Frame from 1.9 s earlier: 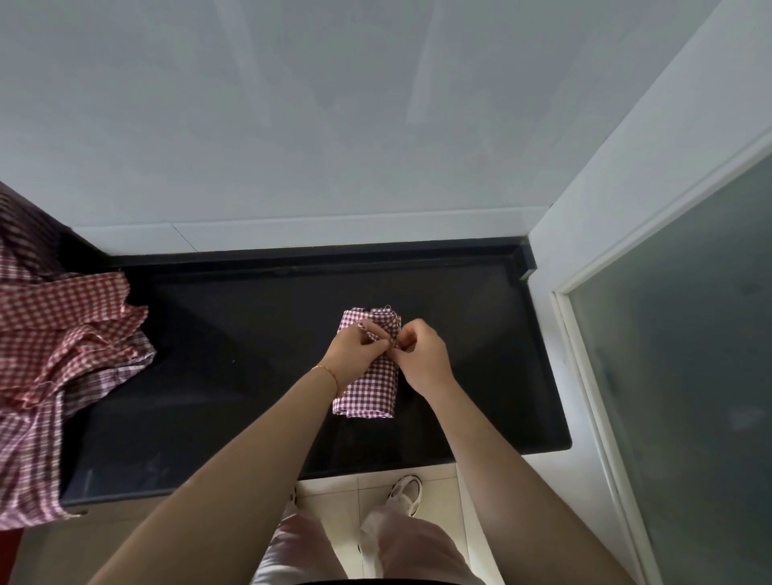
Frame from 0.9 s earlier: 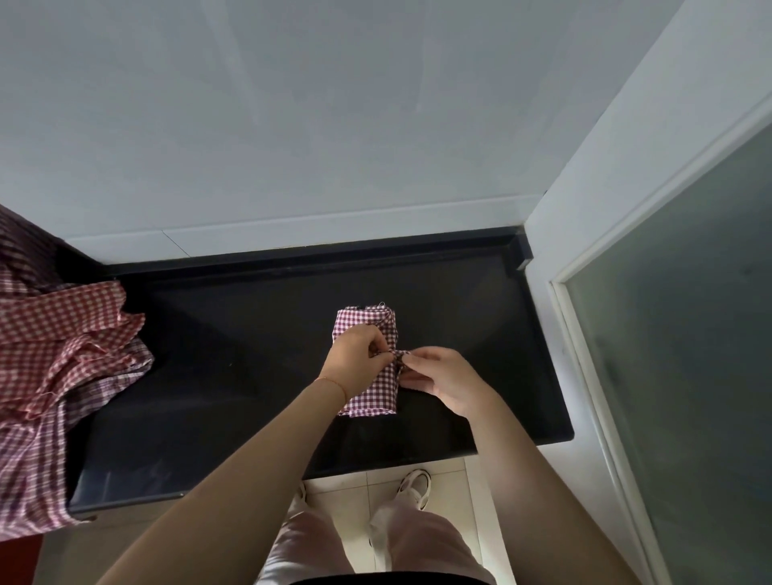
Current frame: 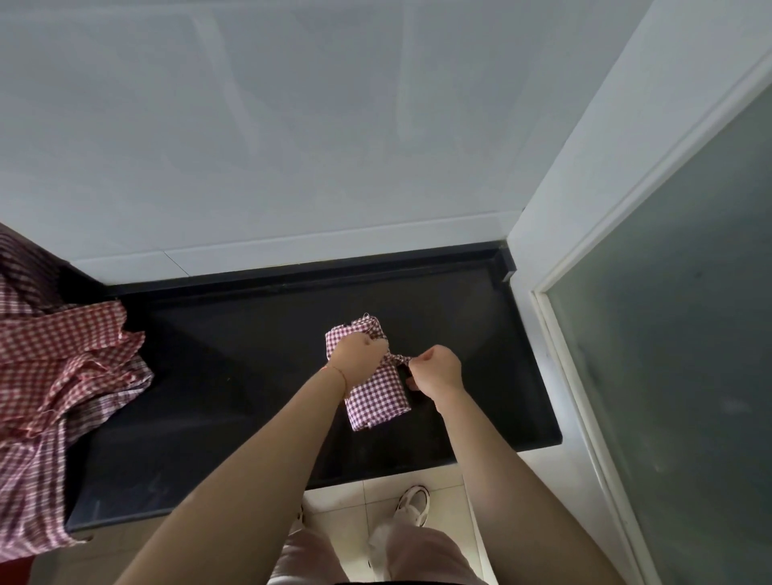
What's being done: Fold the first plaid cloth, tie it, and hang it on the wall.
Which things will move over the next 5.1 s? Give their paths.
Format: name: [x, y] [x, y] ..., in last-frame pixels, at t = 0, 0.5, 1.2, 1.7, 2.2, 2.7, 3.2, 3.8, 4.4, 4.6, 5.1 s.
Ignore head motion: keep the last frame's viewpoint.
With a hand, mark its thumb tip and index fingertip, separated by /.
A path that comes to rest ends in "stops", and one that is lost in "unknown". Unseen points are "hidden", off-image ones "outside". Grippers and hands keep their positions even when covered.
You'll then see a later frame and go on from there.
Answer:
dark red plaid cloth bundle: [372, 375] [354, 352] [326, 362] [331, 358] [328, 359] [331, 361] [337, 365] [336, 355] [326, 358] [324, 368] [325, 369]
left hand: [381, 342]/[381, 360] [348, 321]/[353, 337] [323, 343]/[326, 328] [317, 344]/[316, 346] [323, 340]/[320, 343] [327, 349]/[319, 355] [329, 347]/[326, 353] [315, 335]/[305, 365] [324, 331]/[326, 348] [333, 339]/[340, 334] [333, 337]/[333, 353]
right hand: [410, 362]/[414, 362] [382, 321]/[373, 329] [342, 328]/[352, 341] [356, 329]/[360, 341] [361, 337]/[363, 342] [353, 336]/[357, 340] [336, 346]/[340, 350] [349, 335]/[349, 338] [346, 339]/[344, 345] [339, 340]/[341, 348] [353, 327]/[325, 311]

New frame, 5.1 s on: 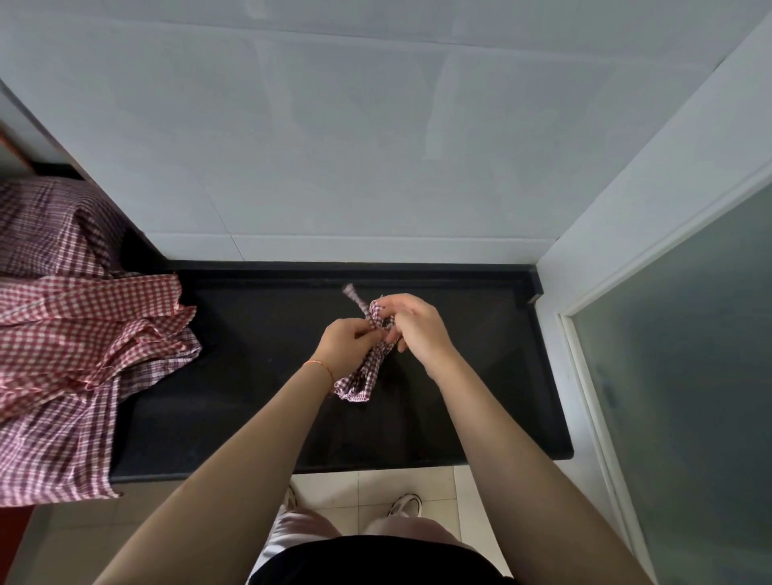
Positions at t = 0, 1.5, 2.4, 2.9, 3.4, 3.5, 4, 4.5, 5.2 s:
dark red plaid cloth bundle: [370, 359] [371, 358] [371, 352] [368, 357] [374, 353] [375, 352] [377, 304] [253, 72] outside
left hand: [380, 331]/[377, 346] [371, 340]/[366, 331] [365, 337]/[365, 344] [367, 341]/[359, 346] [366, 356]/[358, 360] [367, 358]/[359, 360] [369, 249]/[358, 276] outside unknown
right hand: [402, 324]/[378, 306] [376, 335]/[375, 326] [375, 336]/[369, 338] [383, 335]/[376, 334] [390, 326]/[383, 326] [389, 325]/[383, 327] [372, 263]/[366, 246] outside unknown

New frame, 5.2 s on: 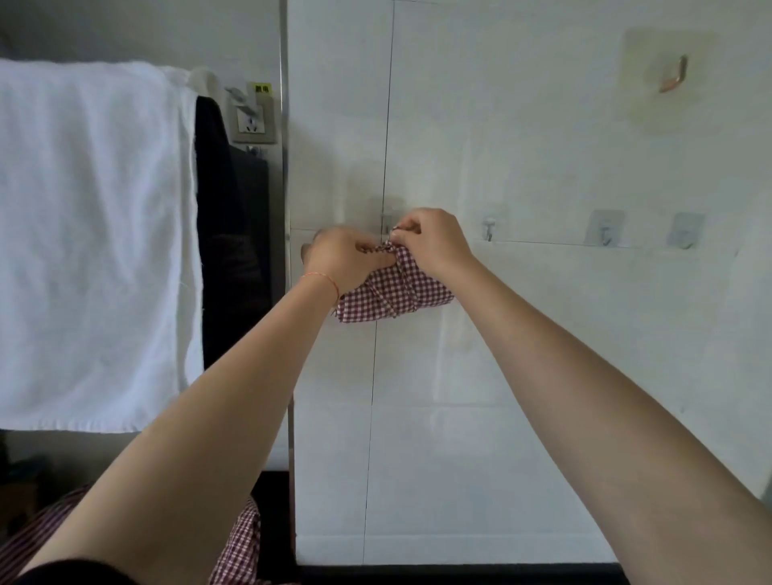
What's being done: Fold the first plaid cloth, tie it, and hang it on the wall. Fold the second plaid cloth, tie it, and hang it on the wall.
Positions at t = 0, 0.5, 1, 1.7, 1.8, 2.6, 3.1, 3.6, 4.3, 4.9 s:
left hand: [394, 250]/[385, 254] [385, 240]/[379, 237] [386, 240]/[383, 230] [380, 247]/[379, 241] [381, 246]/[378, 245] [387, 296]/[362, 251] [357, 392]/[346, 385] outside/[249, 576] [269, 568]/[271, 561] [385, 576]/outside
right hand: [391, 231]/[395, 233] [386, 215]/[393, 226] [389, 215]/[395, 219] [387, 235]/[388, 226] [385, 234]/[391, 227] [400, 295]/[427, 256] [440, 389]/[437, 381] outside outside outside

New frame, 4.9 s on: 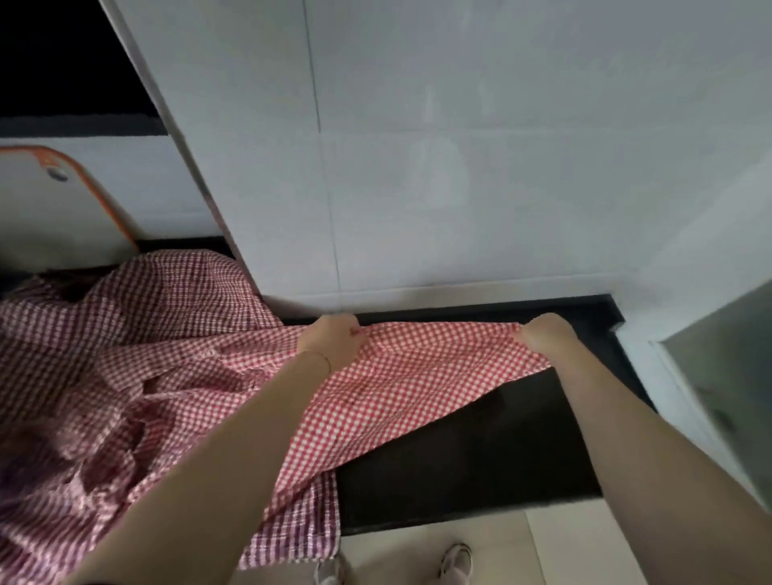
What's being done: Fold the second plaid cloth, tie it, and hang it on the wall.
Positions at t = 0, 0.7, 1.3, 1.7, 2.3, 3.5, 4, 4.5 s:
bright red gingham apron cloth: [326, 404] [562, 402] [508, 417] [502, 404] [456, 397] [472, 398] [516, 412] [504, 398]
left hand: [364, 330]/[357, 339] [490, 308]/[495, 305] [427, 327]/[424, 345] [423, 279]/[417, 291] [443, 452]/[421, 394] [423, 348]/[421, 365] [489, 335]/[482, 341] [470, 298]/[466, 322]
right hand: [512, 330]/[528, 340] [533, 321]/[533, 275] [518, 297]/[512, 310] [513, 275]/[507, 283] [527, 407]/[526, 410] [490, 366]/[500, 377] [518, 340]/[506, 338] [477, 338]/[487, 329]

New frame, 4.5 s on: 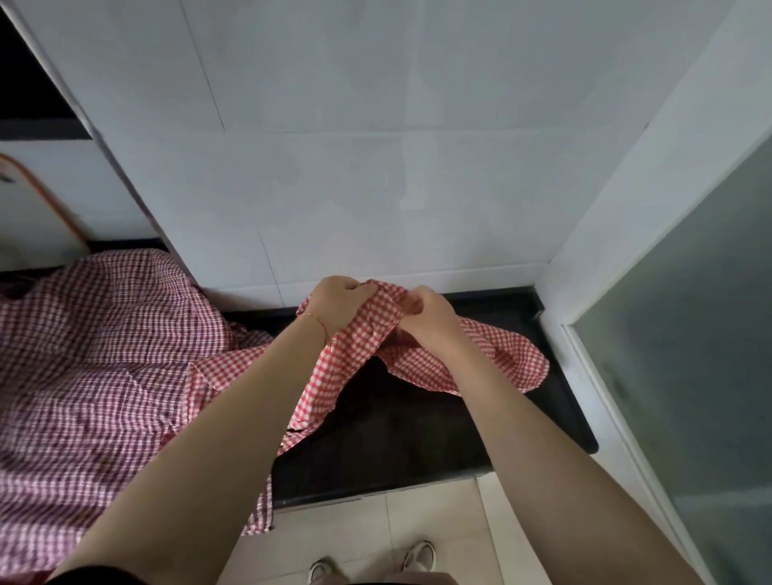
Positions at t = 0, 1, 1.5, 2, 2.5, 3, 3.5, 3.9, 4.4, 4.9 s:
bright red gingham apron cloth: [356, 344] [399, 337] [429, 350] [424, 403] [410, 402] [412, 402] [392, 407] [392, 400] [343, 409] [352, 413]
left hand: [374, 280]/[373, 302] [416, 307]/[402, 304] [444, 320]/[434, 317] [422, 407]/[407, 370] [392, 389]/[359, 384] [380, 391]/[375, 369] [281, 379]/[261, 361] [227, 368]/[223, 377] [262, 375]/[265, 360] [312, 385]/[294, 385]
right hand: [382, 316]/[395, 309] [467, 277]/[459, 273] [500, 307]/[502, 306] [473, 402]/[480, 375] [490, 380]/[494, 363] [483, 391]/[502, 361] [379, 397]/[396, 367] [326, 408]/[349, 367] [297, 421]/[313, 369] [403, 388]/[425, 362]

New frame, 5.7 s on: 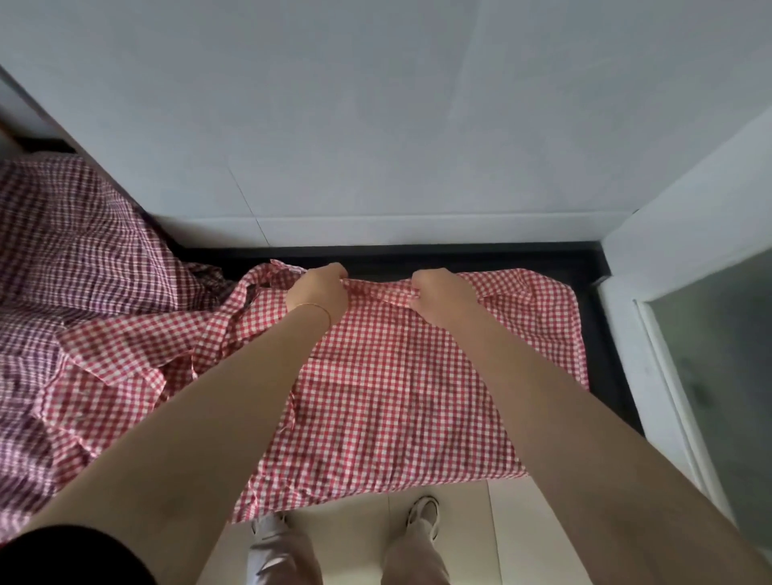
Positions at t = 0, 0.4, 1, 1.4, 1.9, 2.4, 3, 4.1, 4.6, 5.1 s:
bright red gingham apron cloth: [362, 380] [362, 380] [382, 369] [384, 382] [371, 373] [369, 377] [384, 370] [371, 393] [389, 417] [358, 414]
left hand: [334, 282]/[344, 273] [319, 247]/[316, 249] [348, 227]/[336, 215] [391, 362]/[387, 362] [414, 442]/[397, 380] [401, 444]/[384, 408] [367, 289]/[371, 243] [355, 355]/[365, 354] [365, 325]/[374, 331] [328, 436]/[326, 445]
right hand: [415, 292]/[417, 294] [442, 295]/[446, 298] [543, 255]/[548, 252] [476, 363]/[476, 364] [451, 417]/[480, 357] [457, 426]/[464, 401] [491, 287]/[496, 266] [460, 292]/[456, 294] [500, 339]/[501, 340] [536, 444]/[527, 436]

